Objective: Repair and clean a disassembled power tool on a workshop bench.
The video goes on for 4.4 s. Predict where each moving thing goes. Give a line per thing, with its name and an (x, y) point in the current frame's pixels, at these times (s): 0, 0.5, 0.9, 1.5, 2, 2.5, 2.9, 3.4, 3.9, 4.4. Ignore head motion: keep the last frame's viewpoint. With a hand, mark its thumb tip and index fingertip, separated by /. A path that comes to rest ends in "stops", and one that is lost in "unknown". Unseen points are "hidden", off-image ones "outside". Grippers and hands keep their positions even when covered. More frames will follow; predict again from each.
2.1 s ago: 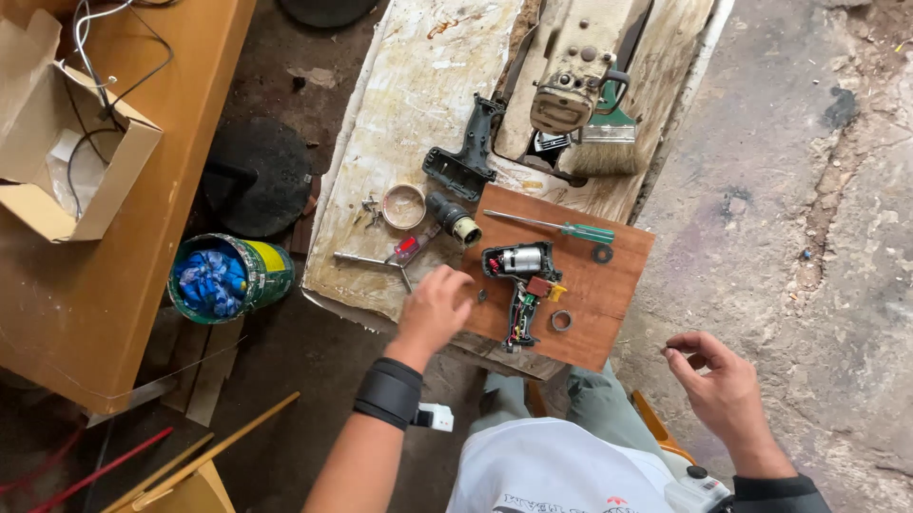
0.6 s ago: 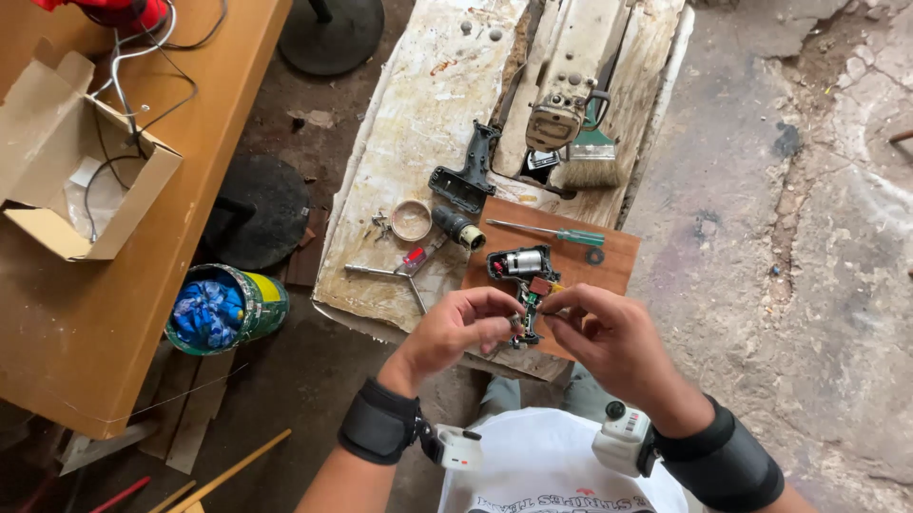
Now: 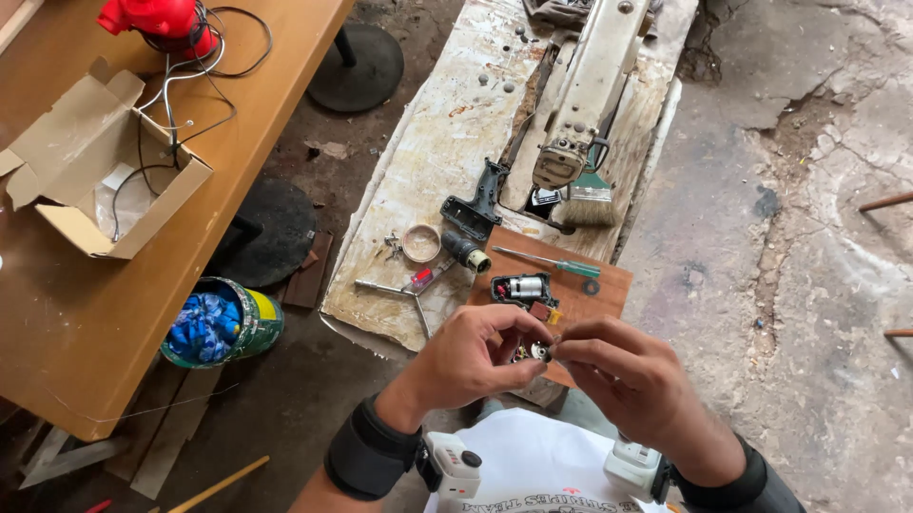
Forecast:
cylindrical drill gearbox housing: (465, 252) (465, 252) (465, 252) (467, 258) (454, 250) (412, 349) (391, 378) (415, 378) (403, 387) (428, 371)
dark metal ring gear: hidden hidden (459, 330) (459, 330) (459, 330) (459, 330) (459, 330) (459, 330) (455, 332) (438, 358)
small dark gear carrier: (539, 351) (546, 333) (589, 299) (653, 327) (630, 308) (572, 313) (560, 311) stops
left hand: (539, 371)/(548, 347) (549, 337)/(549, 314) (548, 304)/(548, 280) (459, 248)/(479, 230) (474, 250)/(466, 215) (429, 339)/(411, 308) (402, 371)/(385, 341) (409, 374)/(392, 340) (387, 385)/(369, 355) (401, 384)/(386, 344)
right hand: (565, 368)/(559, 354) (553, 333)/(551, 319) (579, 306)/(586, 296) (648, 333)/(650, 320) (629, 318)/(625, 301) (571, 323)/(569, 308) (561, 322)/(558, 304) (565, 331)/(570, 304) (450, 344)/(445, 322) (423, 370)/(406, 343)

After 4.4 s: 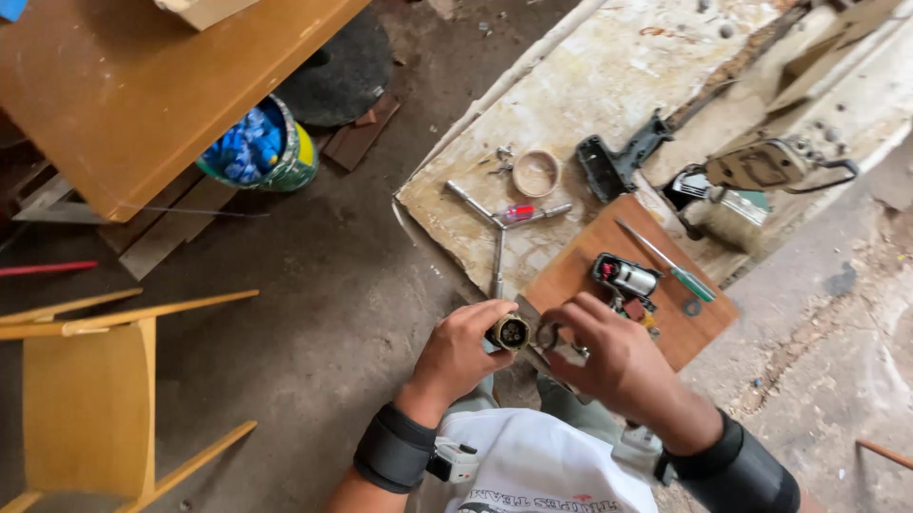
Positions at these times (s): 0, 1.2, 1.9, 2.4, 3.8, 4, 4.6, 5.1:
cylindrical drill gearbox housing: (509, 332) (593, 343) (613, 342) (649, 357) (628, 392) (642, 397) (647, 402) (655, 404)
dark metal ring gear: (548, 335) (590, 348) (607, 343) (623, 352) (678, 387) (642, 405) stops
left hand: (509, 349)/(514, 302) (585, 368)/(604, 315) (597, 367)/(620, 311) (650, 391)/(648, 315) (623, 410)/(635, 366) (640, 418)/(657, 377) (645, 432)/(667, 382) (659, 426)/(673, 379)
right hand: (556, 354)/(549, 317) (603, 354)/(612, 328) (632, 354)/(638, 333) (629, 392)/(650, 329) (692, 414)/(699, 382) (671, 447)/(679, 405) (675, 448)/(689, 404) (676, 422)/(687, 394)

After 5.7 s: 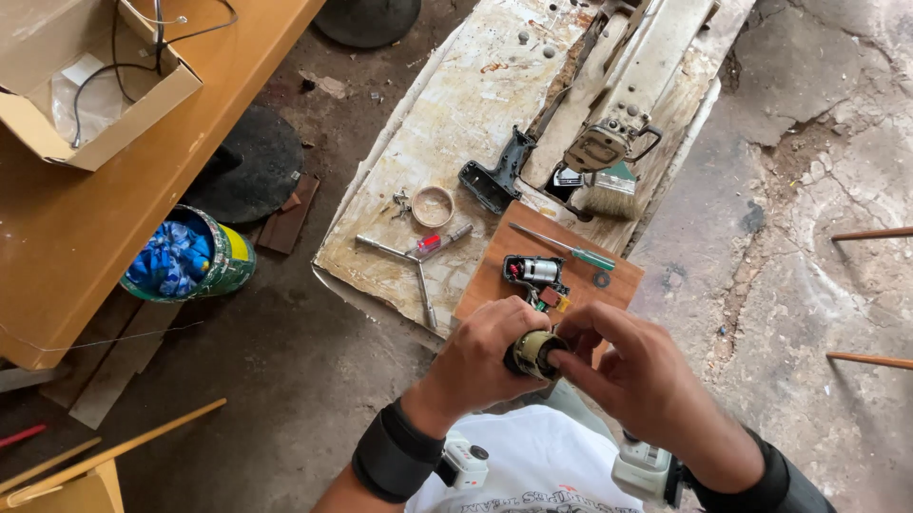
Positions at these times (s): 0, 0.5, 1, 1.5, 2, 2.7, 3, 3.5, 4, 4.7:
cylindrical drill gearbox housing: (534, 355) (540, 355) (543, 350) (554, 360) (560, 373) (559, 374) (562, 375) stops
left hand: (552, 374)/(546, 330) (565, 372)/(552, 330) (561, 371)/(554, 327) (575, 377)/(566, 331) (583, 390)/(578, 353) (579, 393)/(578, 354) (578, 393)/(582, 353) (580, 397)/(585, 357) (581, 404)/(594, 362) (581, 406)/(591, 363)
right hand: (555, 362)/(562, 337) (555, 363)/(564, 338) (587, 368)/(583, 319) (567, 402)/(556, 328) (586, 387)/(563, 350) (576, 388)/(574, 362) (591, 383)/(569, 352) (594, 386)/(583, 365) (590, 394)/(577, 359) (596, 388)/(586, 368)

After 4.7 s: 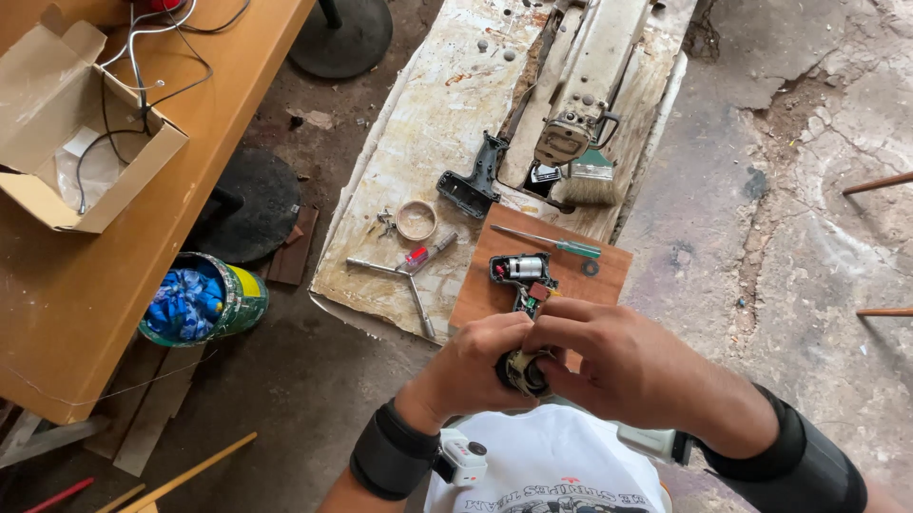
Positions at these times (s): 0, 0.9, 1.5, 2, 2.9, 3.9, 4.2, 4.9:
left hand: (542, 395)/(545, 352) (537, 370)/(535, 332) (539, 391)/(534, 343) (538, 399)/(539, 347) (545, 406)/(549, 353) (544, 405)/(543, 353) (546, 402)/(543, 352) (553, 409)/(552, 358)
right hand: (545, 376)/(534, 357) (541, 394)/(536, 359) (560, 390)/(536, 356) (573, 406)/(544, 369) (554, 423)/(537, 396) (570, 415)/(555, 382) (570, 425)/(547, 391) (546, 409)/(550, 380)

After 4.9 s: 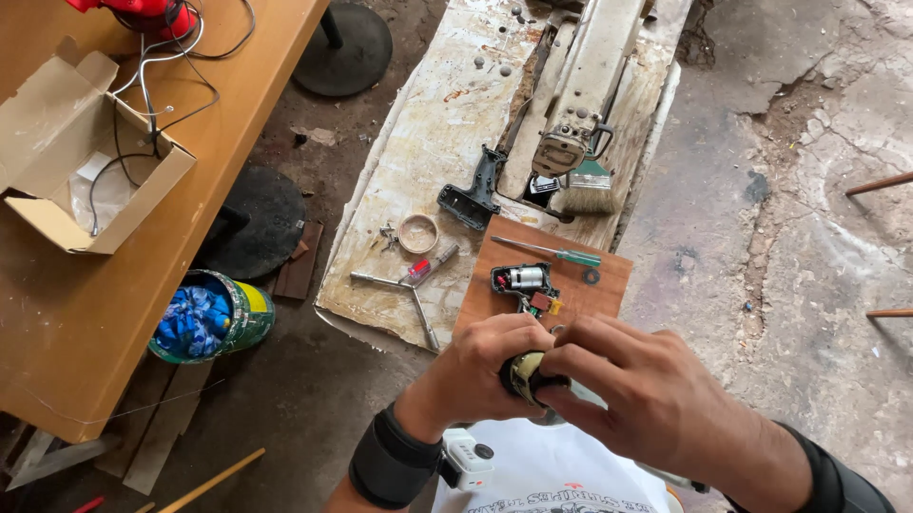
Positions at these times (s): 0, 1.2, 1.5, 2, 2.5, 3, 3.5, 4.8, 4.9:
cylindrical drill gearbox housing: (525, 376) (535, 388) (536, 384) (412, 387) (455, 387) (494, 395) (500, 391) (515, 365) (519, 364)
metal ring gear: (558, 332) (558, 332) (558, 332) (558, 332) (574, 335) (507, 406) (503, 408) (522, 374) (528, 373)
left hand: (556, 408)/(554, 357) (564, 412)/(570, 352) (559, 409)/(561, 352) (442, 396)/(430, 371) (474, 394)/(462, 367) (522, 416)/(517, 371) (526, 421)/(523, 374) (539, 386)/(531, 344) (548, 383)/(530, 345)
right hand: (548, 407)/(551, 378) (569, 396)/(556, 371) (582, 366)/(563, 336) (565, 341)/(562, 314) (574, 346)/(584, 330) (531, 431)/(513, 371) (538, 424)/(516, 379) (532, 372)/(524, 335) (523, 384)/(518, 343)

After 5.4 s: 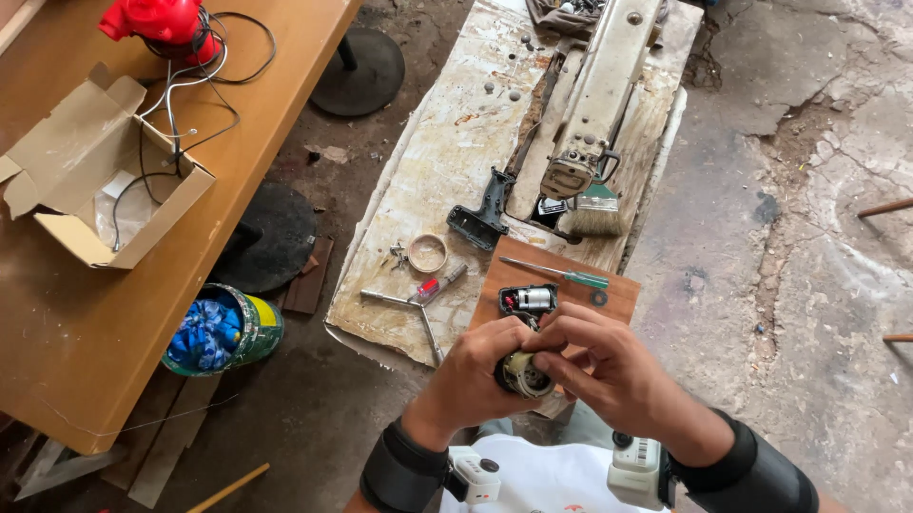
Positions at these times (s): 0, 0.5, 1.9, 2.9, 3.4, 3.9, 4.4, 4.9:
cylindrical drill gearbox housing: (525, 373) (518, 360) (526, 316) (524, 400) (595, 337) (616, 301) (666, 302) (694, 328)
green-handled paintbrush: (595, 207) (595, 207) (595, 207) (570, 214) (602, 200) (743, 185) (782, 228) (796, 249)
metal ring gear: (534, 376) (527, 361) (531, 313) hidden hidden hidden hidden hidden
left hand: (548, 389)/(536, 354) (535, 384)/(527, 345) (551, 347)/(542, 300) (547, 394)/(524, 387) (621, 340)/(595, 332) (637, 308)/(614, 294) (690, 309)/(671, 282) (711, 330)/(694, 305)
right hand: (540, 360)/(529, 351) (538, 346)/(520, 338) (556, 339)/(544, 285) (590, 221)/(598, 222) (613, 216)/(614, 226) (755, 224)/(746, 210) (749, 273)/(741, 229) (771, 295)/(772, 251)

